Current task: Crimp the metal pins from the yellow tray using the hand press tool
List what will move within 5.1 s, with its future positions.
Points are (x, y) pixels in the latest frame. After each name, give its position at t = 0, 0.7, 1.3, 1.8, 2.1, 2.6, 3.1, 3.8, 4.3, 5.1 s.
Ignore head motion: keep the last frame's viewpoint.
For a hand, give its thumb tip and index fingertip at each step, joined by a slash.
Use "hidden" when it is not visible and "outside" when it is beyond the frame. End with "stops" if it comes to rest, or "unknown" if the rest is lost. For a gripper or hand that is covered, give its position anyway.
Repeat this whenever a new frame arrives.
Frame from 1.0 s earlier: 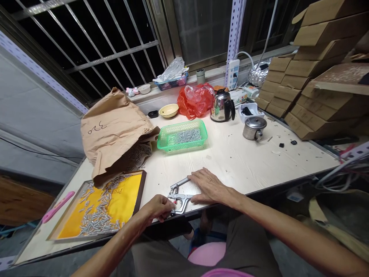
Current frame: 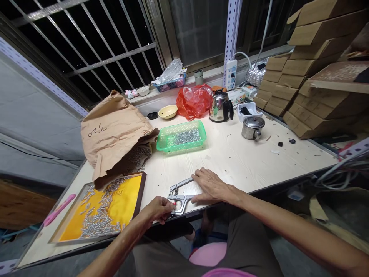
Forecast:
silver hand press pliers: (183, 197) (190, 191) (192, 187) (192, 184) (192, 183) (183, 191) stops
left hand: (181, 205)/(172, 213) (191, 201)/(192, 186) (194, 197)/(192, 183) (195, 184)/(193, 183) (196, 186)/(194, 182) (159, 196)/(159, 200) (163, 199)/(166, 202) (166, 202)/(172, 203) (174, 199)/(173, 205) (162, 133)/(163, 130)
right hand: (192, 202)/(195, 183) (195, 196)/(193, 186) (199, 196)/(195, 181) (197, 181)/(199, 181) (197, 183)/(197, 180) (200, 198)/(197, 188) (196, 194)/(190, 190) (197, 170)/(193, 170) (201, 176)/(200, 179) (206, 176)/(200, 178)

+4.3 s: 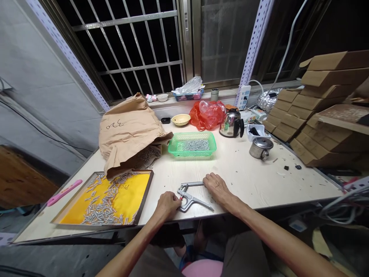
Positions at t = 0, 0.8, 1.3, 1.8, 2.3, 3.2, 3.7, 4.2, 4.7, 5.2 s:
silver hand press pliers: (191, 197) (189, 195) (192, 192) (195, 191) (196, 191) (196, 191) (195, 191) (195, 195) stops
left hand: (180, 201)/(178, 206) (181, 136)/(181, 133) (169, 198)/(172, 200) (188, 193)/(184, 198) (192, 194)/(186, 201) (187, 198)/(185, 199) (192, 200)/(183, 201) (196, 204)/(182, 204) (196, 204)/(182, 206) (193, 201)/(181, 208)
right hand: (209, 183)/(206, 186) (213, 184)/(207, 186) (198, 196)/(199, 193) (207, 194)/(205, 196) (208, 194)/(205, 194) (207, 194)/(204, 194) (207, 194)/(204, 194) (205, 205)/(201, 174) (205, 202)/(204, 180) (205, 200)/(206, 186)

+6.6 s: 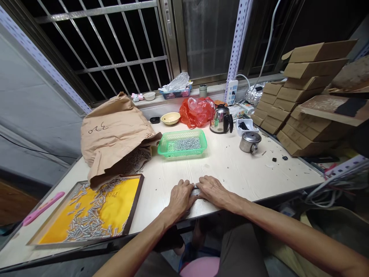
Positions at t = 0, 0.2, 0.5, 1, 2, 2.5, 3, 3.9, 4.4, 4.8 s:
silver hand press pliers: (195, 192) (197, 193) (184, 197) (185, 197) (180, 208) (184, 204) (183, 202) (184, 200) stops
left hand: (198, 195)/(194, 191) (197, 200)/(197, 188) (208, 208)/(210, 198) (211, 220)/(210, 204) (99, 233)/(102, 238) (97, 231)/(100, 236) (100, 220)/(102, 225) (180, 204)/(174, 211) (183, 206)/(173, 212) (184, 207)/(174, 214)
right hand: (197, 194)/(199, 190) (198, 189)/(198, 185) (198, 176)/(199, 178) unknown

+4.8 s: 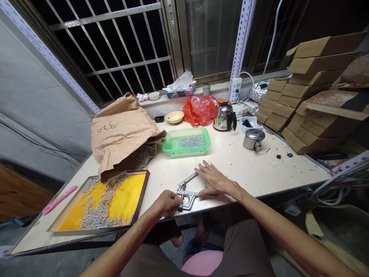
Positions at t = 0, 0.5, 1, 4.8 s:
small steel cup with lid: (253, 139) (253, 139) (253, 139) (259, 121)
right hand: (199, 200)/(196, 170) (202, 200)/(193, 175) (202, 199)/(195, 180) (269, 124)/(272, 128)

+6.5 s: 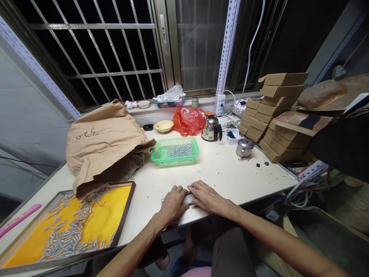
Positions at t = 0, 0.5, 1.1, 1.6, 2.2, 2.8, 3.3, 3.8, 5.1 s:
silver hand press pliers: (188, 199) (188, 200) (174, 211) (173, 204) (184, 205) (185, 206) (185, 207) (185, 207) (185, 201)
left hand: (187, 204)/(188, 194) (187, 201)/(188, 200) (153, 215)/(155, 218) (167, 215)/(159, 221) (163, 168)/(163, 164) (99, 206)/(103, 203) (101, 218)/(103, 223) (106, 219)/(108, 226) (181, 207)/(176, 215)
right hand: (192, 204)/(187, 193) (192, 199)/(192, 199) (187, 216)/(183, 206) (185, 202)/(182, 204) (196, 204)/(192, 203) unknown

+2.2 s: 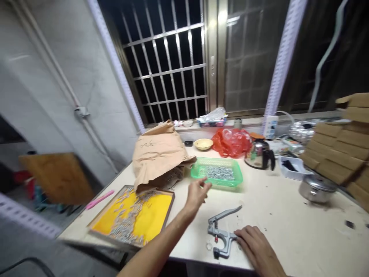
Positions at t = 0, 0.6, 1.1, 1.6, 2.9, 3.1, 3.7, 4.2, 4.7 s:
left hand: (207, 184)/(206, 180) (150, 203)/(152, 201) (150, 214)/(150, 219) (154, 216)/(154, 224) (223, 235)/(215, 242) (224, 234)/(215, 243) (223, 236)/(216, 244) (222, 239)/(216, 246) (228, 249)/(220, 250)

